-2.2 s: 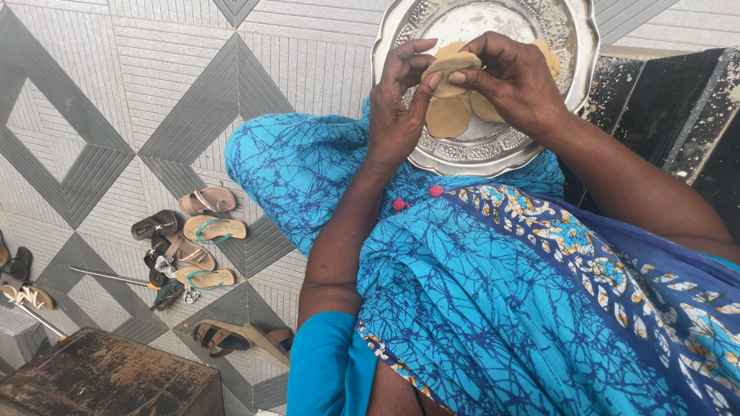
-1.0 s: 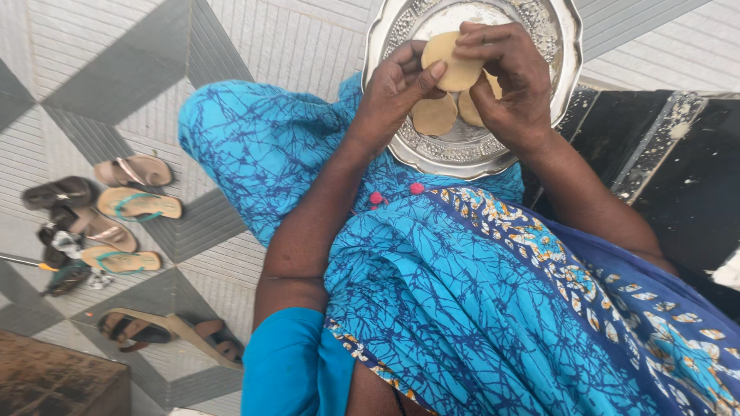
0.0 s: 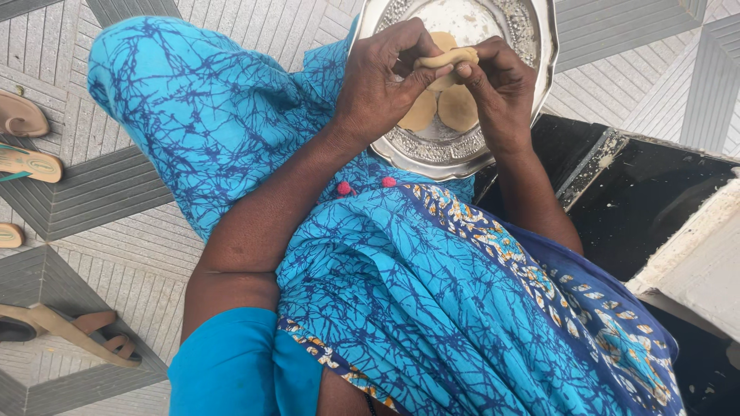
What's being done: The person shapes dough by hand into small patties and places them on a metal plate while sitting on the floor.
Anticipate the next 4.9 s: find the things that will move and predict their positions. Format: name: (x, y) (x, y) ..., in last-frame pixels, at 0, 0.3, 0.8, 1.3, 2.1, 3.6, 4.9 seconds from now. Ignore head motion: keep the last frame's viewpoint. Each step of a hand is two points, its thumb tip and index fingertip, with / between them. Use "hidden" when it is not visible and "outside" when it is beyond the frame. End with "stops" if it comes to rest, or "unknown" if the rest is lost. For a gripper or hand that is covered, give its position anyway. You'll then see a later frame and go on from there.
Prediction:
flat round dough patty: (446, 59) (450, 49) (450, 56) (458, 60) (460, 48) (458, 46) (444, 66)
left hand: (451, 69)/(431, 58) (449, 62)/(433, 45) (449, 72)/(439, 52) (455, 76)/(445, 13) (447, 55)/(444, 13) (441, 46)/(443, 32) (453, 59)/(440, 44)
right hand: (459, 67)/(460, 59) (463, 58)/(467, 53) (464, 61)/(466, 55) (472, 62)/(460, 47) (457, 61)/(462, 48) (494, 48)/outside (457, 63)/(451, 63)

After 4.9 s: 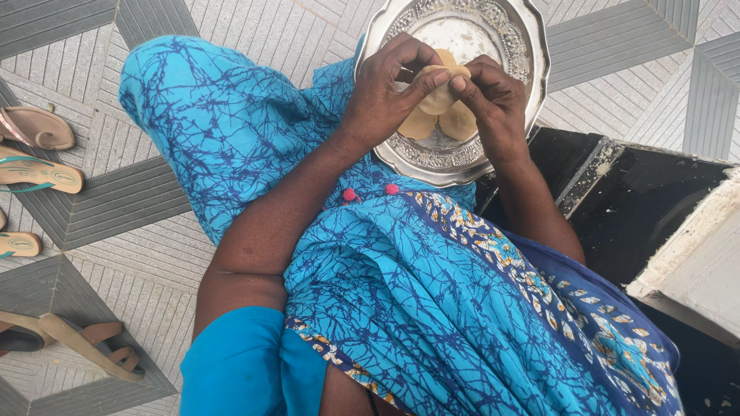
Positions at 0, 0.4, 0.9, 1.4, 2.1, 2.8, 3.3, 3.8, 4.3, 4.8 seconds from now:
flat round dough patty: (441, 86) (454, 69) (453, 75) (451, 75) (456, 87) (446, 72) (449, 81) (439, 64) (445, 68) (445, 70)
left hand: (448, 80)/(437, 66) (450, 90)/(439, 35) (452, 96)/(440, 26) (446, 84)/(431, 14) (451, 106)/(441, 28) (449, 93)/(439, 43) (448, 103)/(436, 82) (439, 67)/(431, 46) (442, 76)/(434, 46) (441, 76)/(437, 44)
right hand: (453, 83)/(447, 83) (469, 67)/(459, 59) (456, 79)/(459, 72) (454, 80)/(461, 77) (458, 79)/(464, 80) (465, 76)/(470, 76) (453, 84)/(464, 81) (455, 80)/(460, 74) (444, 89)/(457, 71) (444, 82)/(451, 68)

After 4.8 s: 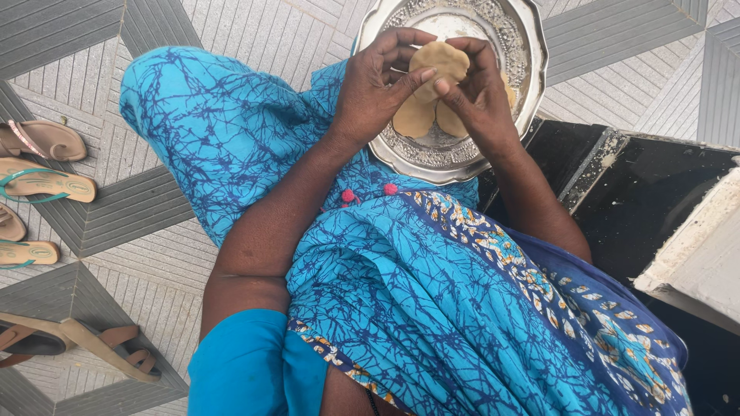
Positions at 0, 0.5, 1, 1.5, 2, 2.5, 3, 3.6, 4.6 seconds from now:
flat round dough patty: (439, 67) (442, 73) (442, 76) (450, 72) (445, 75) (445, 74) (446, 78) (441, 84) (434, 67)
left hand: (435, 74)/(430, 42) (436, 79)/(430, 53) (440, 83)/(431, 70) (443, 91)/(428, 37) (437, 75)/(422, 41) (437, 78)/(429, 44) (437, 81)/(421, 27) (438, 85)/(428, 33) (426, 73)/(423, 29)
right hand: (439, 79)/(446, 65) (446, 75)/(457, 70) (449, 80)/(459, 78) (466, 62)/(469, 39) (456, 71)/(461, 64) (446, 81)/(454, 76) (458, 74)/(458, 42) (451, 76)/(447, 56) (433, 91)/(456, 54)

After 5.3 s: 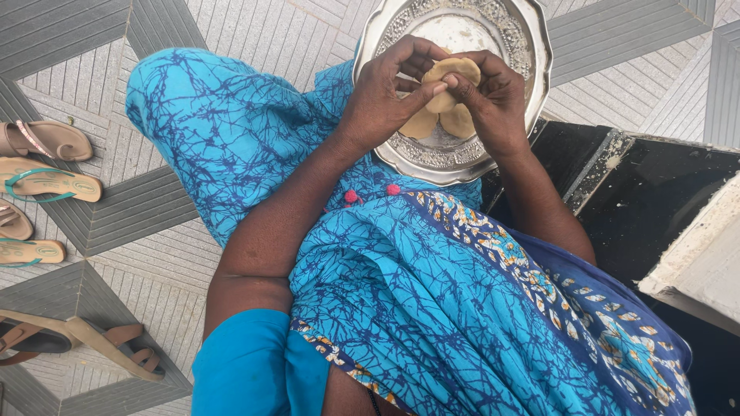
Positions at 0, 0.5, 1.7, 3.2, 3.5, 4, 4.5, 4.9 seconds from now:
flat round dough patty: (451, 79) (441, 71) (439, 63) (430, 74) (434, 75) (432, 79) (437, 90) (427, 85)
left hand: (446, 85)/(441, 58) (438, 72)/(434, 47) (434, 64)/(418, 49) (423, 79)/(419, 56) (431, 83)/(424, 57) (431, 71)/(431, 54) (424, 95)/(417, 74) (414, 93)/(411, 58)
right hand: (448, 79)/(450, 62) (454, 70)/(449, 65) (446, 80)/(453, 60) (437, 80)/(441, 74) (447, 86)/(449, 64) (443, 89)/(447, 71) (439, 102)/(450, 68) (436, 90)/(432, 81)

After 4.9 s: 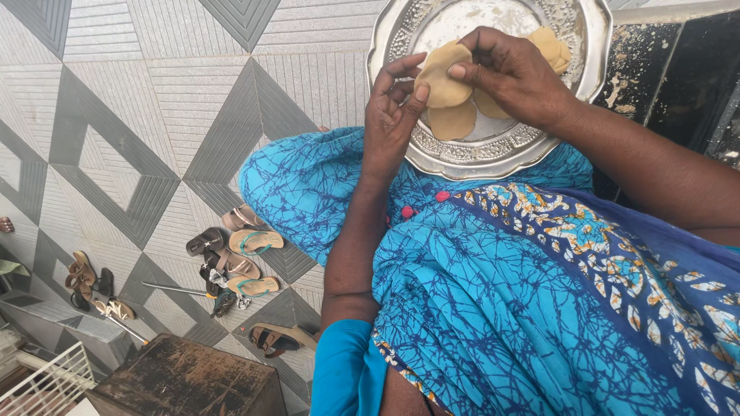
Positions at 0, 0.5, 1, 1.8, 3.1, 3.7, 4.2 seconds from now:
flat round dough patty: (444, 76) (438, 85) (428, 72) (442, 84) (438, 95) (432, 71) (433, 84)
left hand: (432, 92)/(420, 60) (439, 100)/(407, 58) (425, 89)/(388, 44) (440, 100)/(406, 49) (418, 90)/(420, 71) (422, 91)/(401, 54) (412, 88)/(407, 66)
right hand: (453, 79)/(452, 68) (446, 88)/(456, 72) (448, 95)/(441, 58) (441, 100)/(451, 79) (447, 92)/(453, 86) (448, 90)/(454, 44) (448, 80)/(443, 69)

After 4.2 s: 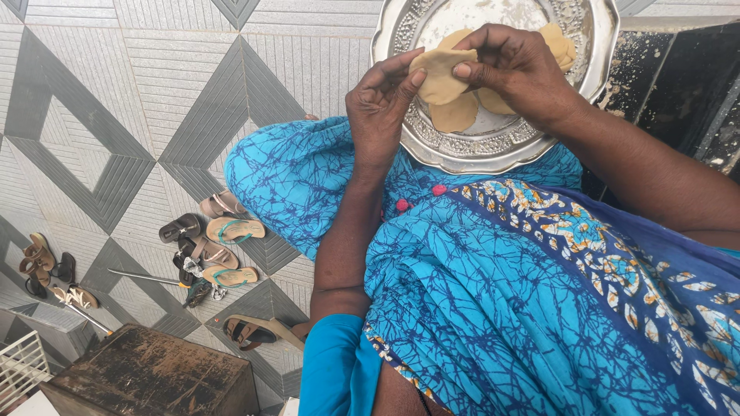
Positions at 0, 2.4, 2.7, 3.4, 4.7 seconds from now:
flat round dough patty: (443, 75) (452, 80) (456, 64) (463, 47) (476, 70)
right hand: (459, 72)/(454, 60) (466, 70)/(468, 63) (471, 59)/(470, 56) (470, 49)/(463, 29) (477, 68)/(478, 50)

